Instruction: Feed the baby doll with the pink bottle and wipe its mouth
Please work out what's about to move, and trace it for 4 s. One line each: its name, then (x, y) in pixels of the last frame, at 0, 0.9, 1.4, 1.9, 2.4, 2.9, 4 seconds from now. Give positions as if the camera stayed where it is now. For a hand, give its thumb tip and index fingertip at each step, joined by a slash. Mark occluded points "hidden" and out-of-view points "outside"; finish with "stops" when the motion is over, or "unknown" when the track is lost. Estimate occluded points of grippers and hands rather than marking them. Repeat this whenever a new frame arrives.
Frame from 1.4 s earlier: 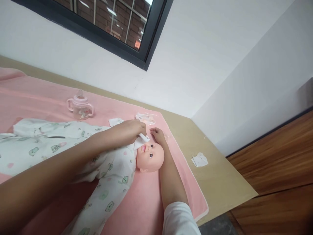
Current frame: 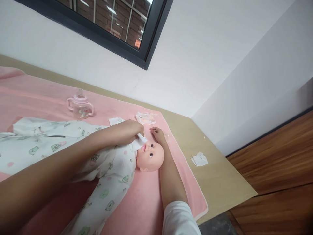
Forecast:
white tissue: (140, 140) (143, 140) (144, 143) (144, 146) (144, 143) (143, 136) (144, 122)
left hand: (132, 138)/(131, 139) (133, 136)/(139, 142) (131, 136)/(142, 146) (133, 140)/(144, 149) (134, 137)/(142, 145) (133, 131)/(142, 138) (111, 95)/(114, 84)
right hand: (152, 131)/(150, 130) (152, 131)/(150, 130) (152, 131)/(150, 130) (152, 131)/(150, 130) (152, 131)/(150, 130) (152, 130)/(150, 129) (152, 117)/(150, 118)

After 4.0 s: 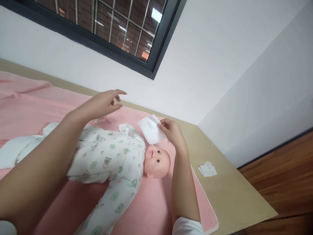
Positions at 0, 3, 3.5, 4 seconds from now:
pink baby bottle with handles: (99, 119) hidden (108, 104) (131, 124)
clear bottle cap: hidden (171, 143) (171, 141) (170, 120)
right hand: (159, 124)/(157, 125) (171, 141)/(175, 138) (169, 143)/(175, 137) (169, 121)/(176, 110)

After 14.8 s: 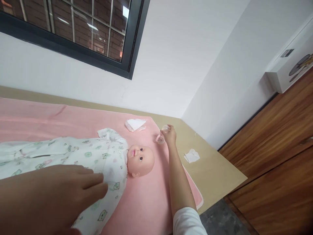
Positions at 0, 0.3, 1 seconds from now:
pink baby bottle with handles: (161, 136) (159, 127) (119, 135)
clear bottle cap: (165, 129) (165, 122) (134, 127)
right hand: (162, 129)/(167, 124) (160, 123)/(166, 116) (123, 140)/(134, 115)

